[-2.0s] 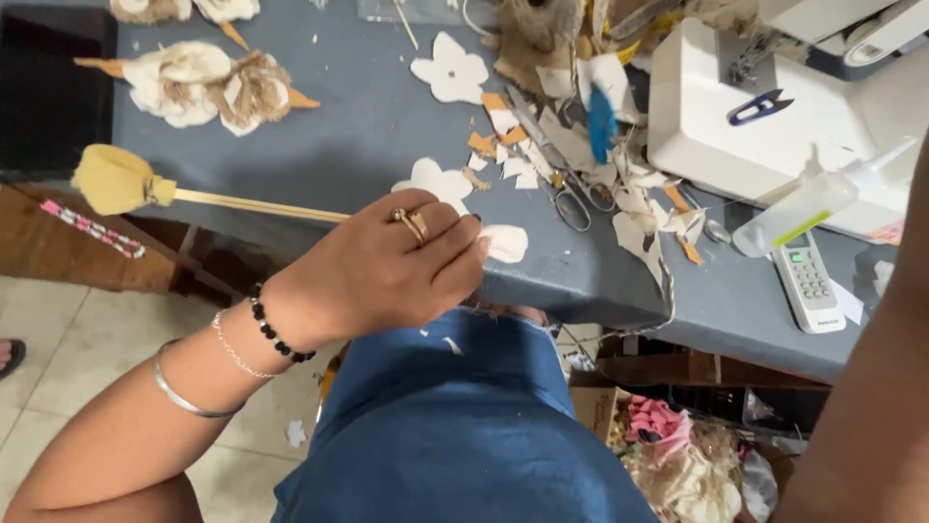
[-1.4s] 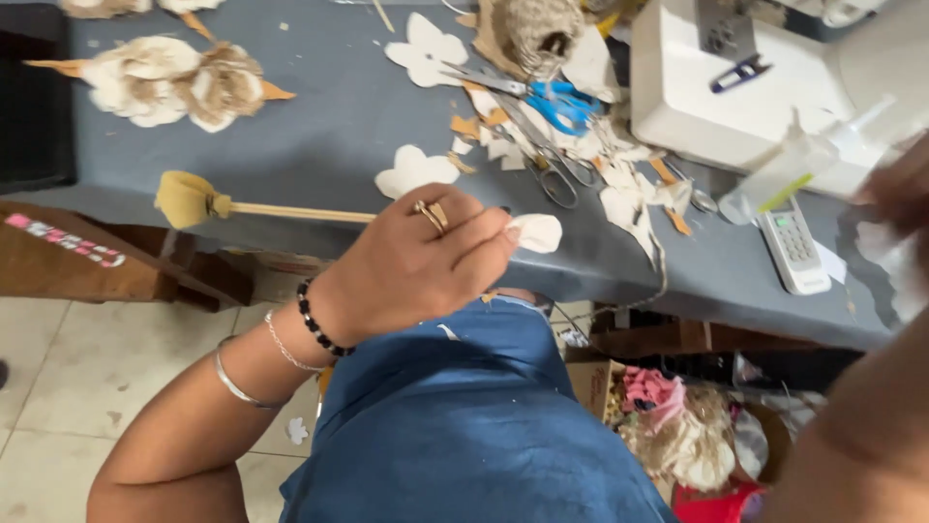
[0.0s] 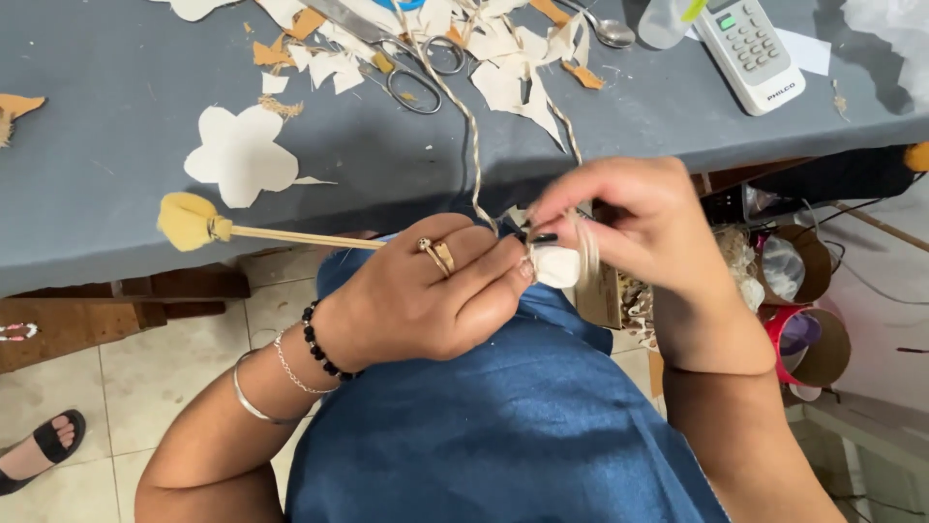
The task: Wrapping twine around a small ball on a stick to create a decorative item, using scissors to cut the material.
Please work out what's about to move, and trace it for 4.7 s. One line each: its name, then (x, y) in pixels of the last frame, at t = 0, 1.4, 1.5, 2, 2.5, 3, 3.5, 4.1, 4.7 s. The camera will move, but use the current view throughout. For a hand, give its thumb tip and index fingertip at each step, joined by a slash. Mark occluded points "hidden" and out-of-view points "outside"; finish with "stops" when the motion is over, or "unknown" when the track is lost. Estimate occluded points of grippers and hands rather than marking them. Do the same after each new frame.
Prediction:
wooden stick with yellow and white fabric balls: (370, 244) (316, 210) (311, 238) (165, 337) (189, 309) (207, 177) (226, 154) (242, 148) (231, 156)
left hand: (530, 269)/(500, 276) (495, 215)/(483, 214) (467, 257)/(477, 231) (294, 273)/(301, 294) (327, 267)/(326, 280) (363, 143)/(364, 159) (383, 121)/(381, 141) (398, 135)/(403, 123) (400, 131)/(380, 133)
right hand: (550, 225)/(538, 214) (509, 301)/(498, 290) (541, 250)/(529, 235) (679, 212)/(695, 176) unknown

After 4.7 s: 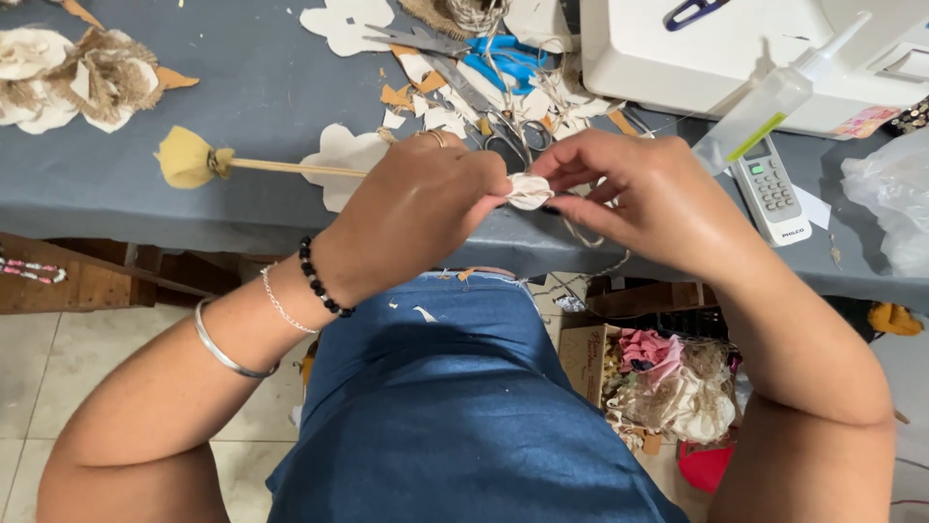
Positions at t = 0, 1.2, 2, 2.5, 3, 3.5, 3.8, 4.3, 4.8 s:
wooden stick with yellow and white fabric balls: (356, 173) (380, 166) (397, 171) (389, 146) (405, 156) (393, 145) (399, 142) (382, 144) (384, 137)
left hand: (493, 189)/(489, 188) (500, 169)/(516, 162) (534, 208)/(535, 207) (505, 162)/(518, 166) (534, 196)/(533, 197) (496, 151)/(523, 151) (526, 188)/(513, 192) (494, 149)/(512, 140) (480, 153)/(509, 145)
right hand: (550, 212)/(538, 178) (535, 218)/(534, 216) (555, 169)/(545, 169) (530, 201)/(518, 187) (551, 167)/(549, 160) (535, 196)/(523, 183) (545, 161)/(550, 149) (522, 187)/(517, 175) (547, 141)/(542, 138)

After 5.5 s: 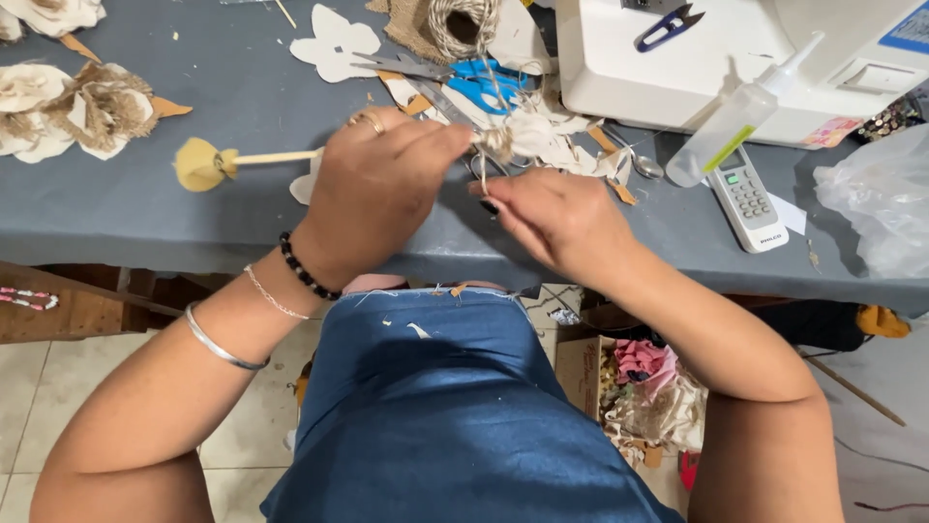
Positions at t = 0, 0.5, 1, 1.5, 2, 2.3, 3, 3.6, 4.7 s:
wooden stick with yellow and white fabric balls: (356, 151) (371, 157) (363, 165) (310, 153) (302, 139) (320, 154) (305, 143) (286, 122) (294, 39)
ball of striped twine: (462, 25) (462, 25) (462, 25) (462, 25) (462, 25) (462, 25) (462, 25) (519, 59) (485, 111)
left hand: (439, 144)/(466, 143) (451, 149)/(475, 168) (444, 175)/(459, 191) (371, 139)/(408, 155) (399, 120)/(414, 124) (396, 145)/(422, 159) (385, 120)/(402, 151) (378, 89)/(402, 90) (402, 1)/outside
right hand: (502, 192)/(488, 182) (503, 135)/(495, 133) (487, 145)/(482, 134) (488, 171)/(486, 157) (478, 160)/(464, 151) (473, 142)/(479, 130) (471, 131)/(478, 116) (470, 148)/(460, 142) (494, 107)/(479, 96)

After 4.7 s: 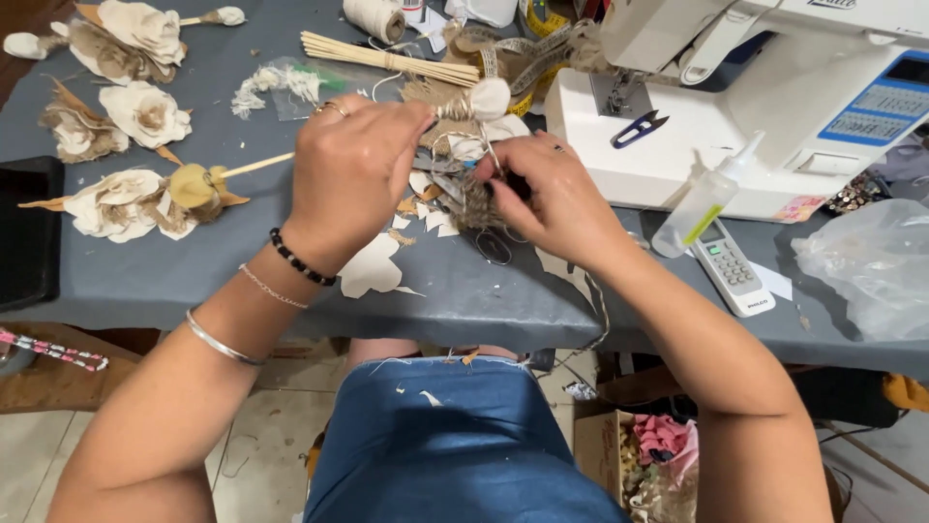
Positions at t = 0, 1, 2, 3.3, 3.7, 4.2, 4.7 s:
wooden stick with yellow and white fabric balls: (337, 144) (321, 41) (405, 125) (387, 97) (377, 104) (384, 109) (332, 110)
ball of striped twine: (479, 192) (427, 91) (447, 53) (452, 179) stops
left hand: (418, 116)/(430, 114) outside (458, 108)/(456, 120) (456, 84)/(461, 90) (450, 94)/(452, 103) (437, 92)/(450, 92) (403, 94)/(415, 94)
right hand: (491, 189)/(478, 181) (458, 128)/(459, 99) (464, 84)/(477, 104) (471, 108)/(462, 97) (464, 118)/(448, 118) (470, 114)/(454, 112) (468, 125)/(459, 110)

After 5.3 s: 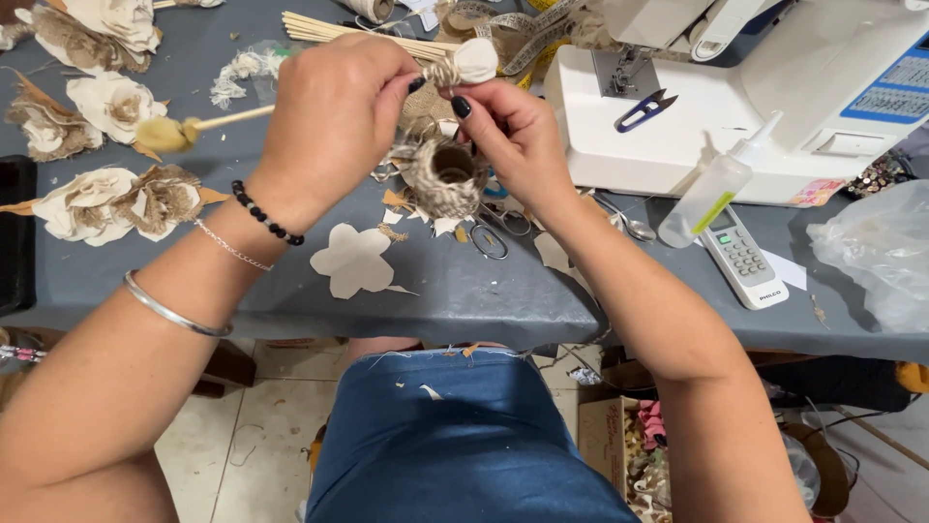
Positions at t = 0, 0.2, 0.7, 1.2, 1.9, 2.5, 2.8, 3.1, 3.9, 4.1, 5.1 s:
wooden stick with yellow and white fabric balls: (316, 100) (337, 106) (325, 101) (348, 145) (326, 123) (341, 121) (315, 111) (279, 107) (367, 107) (358, 109) (288, 107)
ball of striped twine: (444, 176) (444, 176) (444, 176) (444, 176) (444, 176) (444, 176) (437, 186) (466, 190) (467, 195) (463, 194) (447, 188)
left hand: (403, 80)/(408, 81) (411, 87)/(423, 86) (409, 84)/(418, 82) (420, 100)/(429, 108) (399, 92)/(405, 95) (419, 104)/(428, 110) (406, 93)/(410, 106) (371, 136)/(384, 145) (444, 97)/(453, 96) (422, 102)/(440, 99) (382, 110)/(396, 112)
right hand: (463, 107)/(448, 98) (458, 111)/(442, 101) (461, 117)/(456, 100) (482, 94)/(470, 132) (465, 114)/(445, 119) (451, 126)/(441, 135) (447, 140)/(438, 127) (457, 127)/(446, 123) (471, 123)/(468, 113) (461, 129)/(464, 106) (460, 128)/(443, 114)

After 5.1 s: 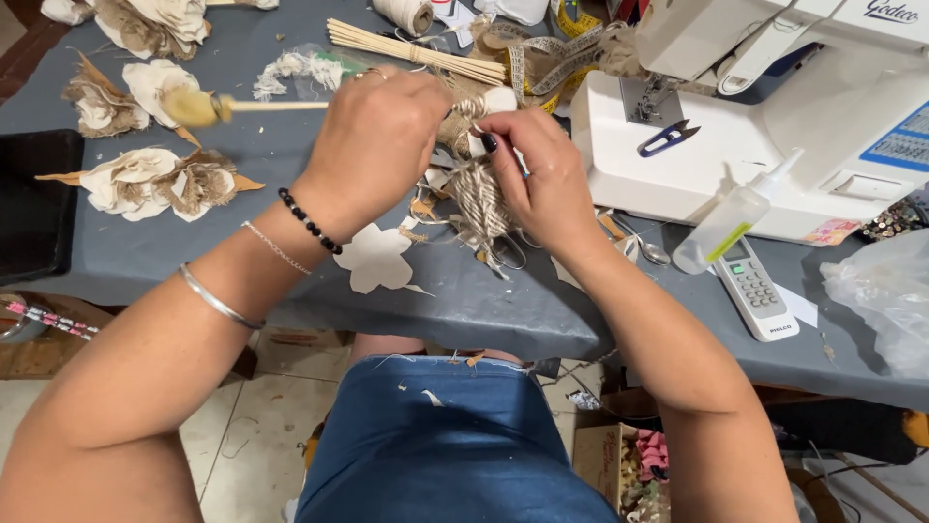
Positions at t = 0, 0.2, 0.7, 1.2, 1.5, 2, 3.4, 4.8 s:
wooden stick with yellow and white fabric balls: (337, 106) (334, 66) (407, 97) (422, 94) (434, 94) (437, 72) (422, 94) hidden
ball of striped twine: (482, 195) (506, 172) (497, 186) (497, 181) (489, 169) (498, 161) (482, 176) (459, 137)
left hand: (424, 116)/(437, 119) (424, 116)/(424, 142) (494, 127)/(503, 118) (487, 93)/(509, 86) (494, 91)/(510, 81) (486, 84)/(507, 71) (459, 99)/(480, 88) unknown
right hand: (498, 140)/(483, 125) (487, 126)/(491, 121) (501, 124)/(500, 117) (501, 123)/(491, 121) (517, 118)/(507, 119) (517, 119)/(512, 113) (487, 153)/(484, 139) (524, 181)/(512, 147)

